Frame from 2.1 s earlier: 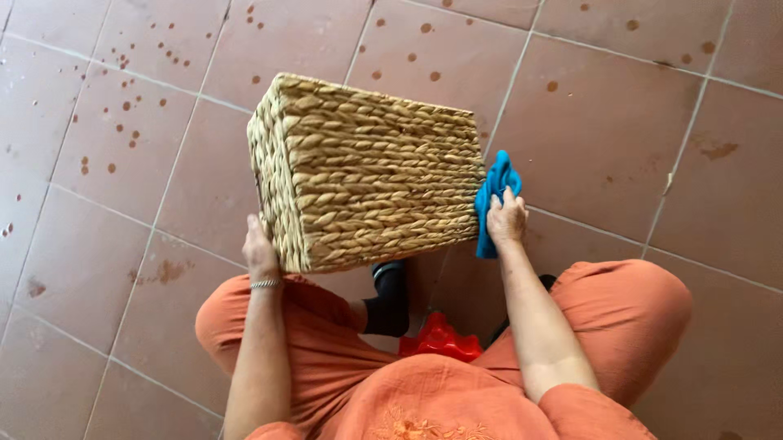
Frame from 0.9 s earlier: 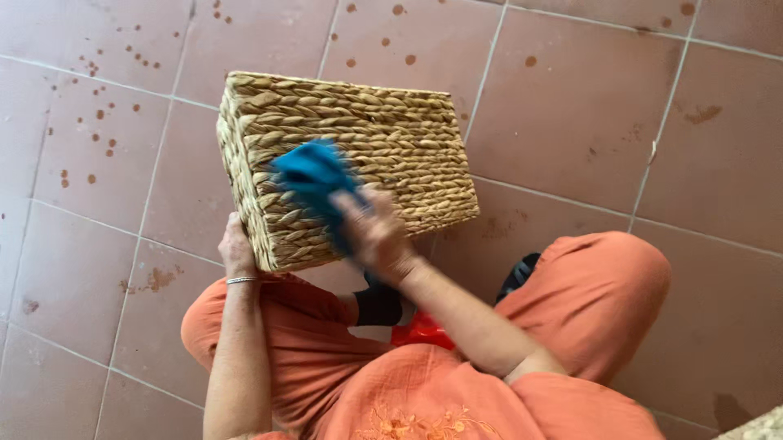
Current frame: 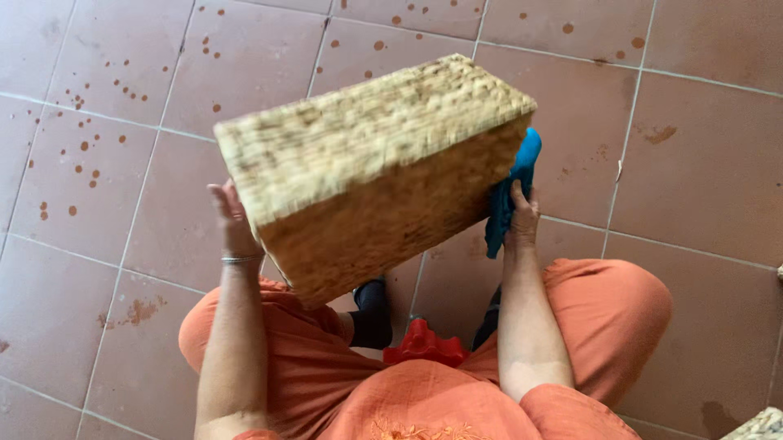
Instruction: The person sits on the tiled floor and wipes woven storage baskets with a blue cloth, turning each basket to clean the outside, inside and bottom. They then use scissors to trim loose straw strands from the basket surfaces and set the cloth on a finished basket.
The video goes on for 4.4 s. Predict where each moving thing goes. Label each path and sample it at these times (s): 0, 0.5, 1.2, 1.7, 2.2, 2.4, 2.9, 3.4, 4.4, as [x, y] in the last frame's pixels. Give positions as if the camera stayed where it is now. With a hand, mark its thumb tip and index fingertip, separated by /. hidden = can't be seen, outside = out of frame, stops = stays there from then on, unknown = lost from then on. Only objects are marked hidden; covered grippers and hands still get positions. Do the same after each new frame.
large woven straw basket: [373, 177] [418, 193] [436, 205] [428, 203] [419, 215] [431, 203] [421, 200] [402, 167] [363, 102]
blue cloth: [514, 186] [556, 208] [356, 225] [366, 225] [544, 136] [360, 239] [553, 132] [555, 165] [475, 162]
left hand: [212, 183]/[257, 165] [287, 182]/[293, 165] [293, 208]/[308, 197] [289, 202]/[313, 194] [298, 203]/[311, 194] [292, 201]/[312, 194] [315, 210]/[298, 207] [338, 225]/[315, 211] [313, 169]/[301, 173]
right hand: [514, 164]/[515, 158] [575, 181]/[586, 178] [384, 252]/[370, 236] [392, 250]/[377, 228] [521, 160]/[527, 134] [389, 266]/[372, 250] [545, 146]/[560, 124] [573, 144]/[569, 135] [471, 132]/[469, 124]

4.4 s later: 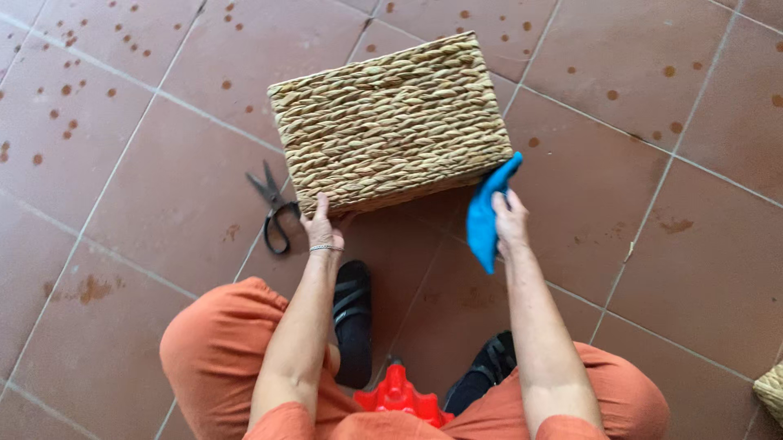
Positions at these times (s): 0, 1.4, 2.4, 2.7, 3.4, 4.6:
large woven straw basket: [389, 125] [362, 54] stops
woven straw basket with handle slots: [771, 391] outside outside [679, 403] [568, 224] [514, 209]
blue cloth: [488, 210] outside outside [743, 371] [470, 302] [480, 188]
left hand: [320, 181]/[305, 179] [448, 173]/[443, 157] [518, 223]/[516, 185] [556, 284]/[565, 245] [439, 179]/[426, 219] [414, 165]/[420, 200]
right hand: [492, 180]/[491, 170] outside outside [741, 371]/[765, 330] [463, 339]/[464, 301] [467, 236]/[500, 208]

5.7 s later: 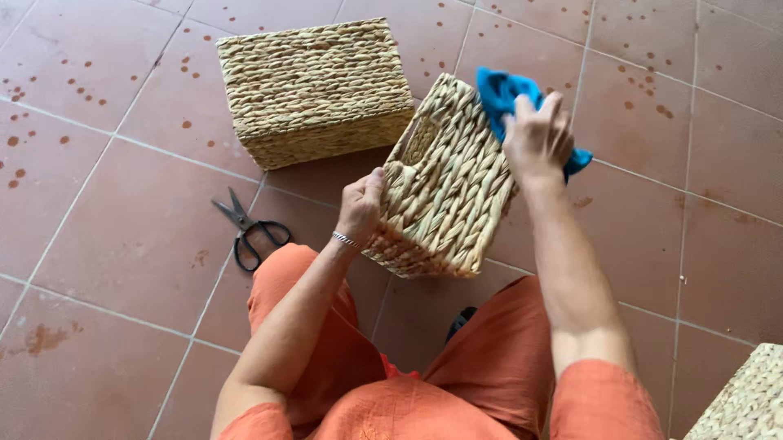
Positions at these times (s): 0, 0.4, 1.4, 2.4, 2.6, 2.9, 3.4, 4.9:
woven straw basket with handle slots: [443, 181] [449, 169] [430, 177] [455, 186] [431, 218] [422, 265] [408, 287] [458, 237]
blue cloth: [514, 104] [421, 235] [505, 110] [406, 239] [484, 149] [489, 198] [456, 272] [479, 201]
left hand: [377, 170]/[384, 193] [373, 167]/[378, 193] [366, 165]/[368, 193] [357, 202]/[369, 219] [353, 229]/[365, 240] [348, 245]/[360, 235] [410, 163]/[409, 194] [376, 239]/[374, 247]
right hand: [504, 118]/[513, 113] [445, 238]/[442, 222] [496, 122]/[507, 117] [427, 239]/[420, 225] [476, 175]/[483, 150] [489, 211]/[493, 181] [473, 286]/[466, 256] [474, 230]/[471, 220]

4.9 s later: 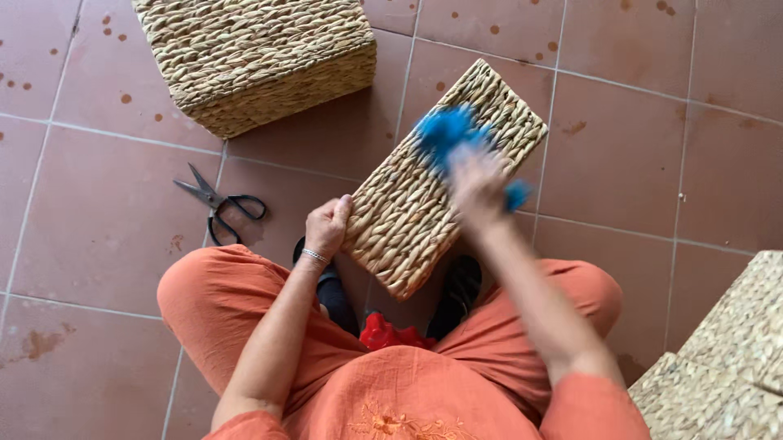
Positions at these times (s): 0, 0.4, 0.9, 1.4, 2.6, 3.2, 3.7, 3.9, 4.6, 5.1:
woven straw basket with handle slots: [438, 181] [434, 175] [440, 166] [433, 178] [427, 177] [437, 172] [435, 170] [436, 171] [438, 172] [436, 160]
blue cloth: [455, 138] [445, 136] [366, 240] [423, 132] [499, 91] [407, 184] [384, 281] [437, 183] [432, 178] [382, 248]
left hand: [350, 194]/[351, 203] [343, 193]/[344, 212] [342, 195]/[349, 210] [342, 195]/[347, 207] [341, 192]/[347, 206] [345, 191]/[354, 209] [341, 192]/[350, 212] [342, 193]/[351, 211] [340, 192]/[349, 212] [320, 185]/[352, 214]
right hand: [453, 171]/[449, 160] [458, 150]/[452, 150] [389, 245]/[373, 237] [432, 155]/[430, 152] [489, 106]/[489, 90] [432, 199]/[423, 188] [400, 291]/[384, 286] [454, 206]/[445, 196] [450, 200]/[438, 194] [381, 259]/[371, 250]

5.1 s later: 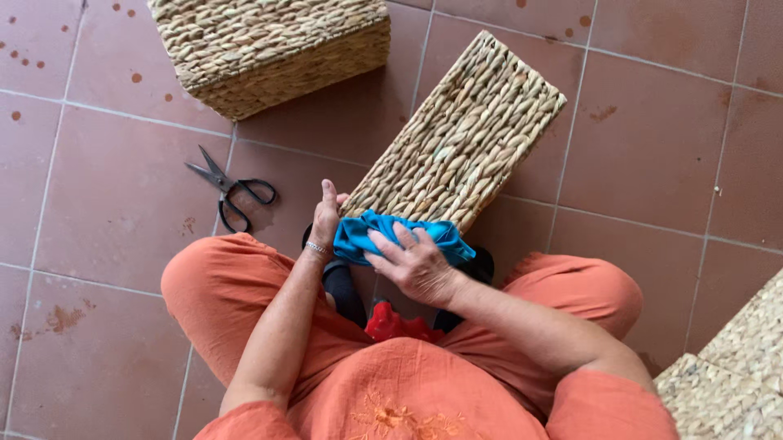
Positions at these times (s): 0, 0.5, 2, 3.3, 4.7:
woven straw basket with handle slots: [450, 147] [445, 163] stops
blue cloth: [389, 240] [503, 76] [485, 126] [528, 117] [508, 132]
left hand: [328, 171]/[360, 202] [354, 178]/[366, 195] stops
right hand: [388, 251]/[377, 241] [481, 103]/[486, 83] [486, 153]/[487, 131] [518, 142]/[520, 126] [508, 139]/[512, 114]

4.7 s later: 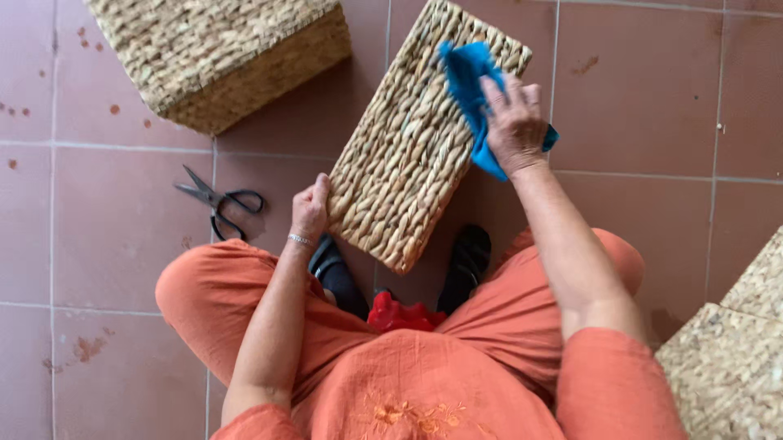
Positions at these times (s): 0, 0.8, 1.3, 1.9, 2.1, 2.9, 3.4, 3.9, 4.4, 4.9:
woven straw basket with handle slots: [422, 137] [431, 145] [457, 80] [460, 112] [459, 105] [463, 124] [460, 107] [444, 120] [433, 123] [454, 101]
blue cloth: [477, 95] [540, 100] [555, 152] [534, 161] [402, 189] [427, 84] [416, 199] [481, 46] [527, 12] [398, 178]
left hand: [326, 166]/[340, 185] [388, 58]/[387, 88] [372, 109]/[403, 136] [369, 144]/[382, 153] [369, 157]/[381, 170] [376, 151]/[383, 168] [371, 124]/[383, 151] [370, 114]/[385, 138] [387, 106]/[399, 130] [370, 96]/[383, 124]
right hand: [479, 102]/[477, 75] [561, 64]/[546, 55] [575, 148]/[560, 133] [497, 215]/[522, 172] [423, 212]/[408, 185] [448, 94]/[447, 84] [431, 220]/[427, 205] [480, 72]/[487, 53] [511, 32]/outside [449, 170]/[425, 152]

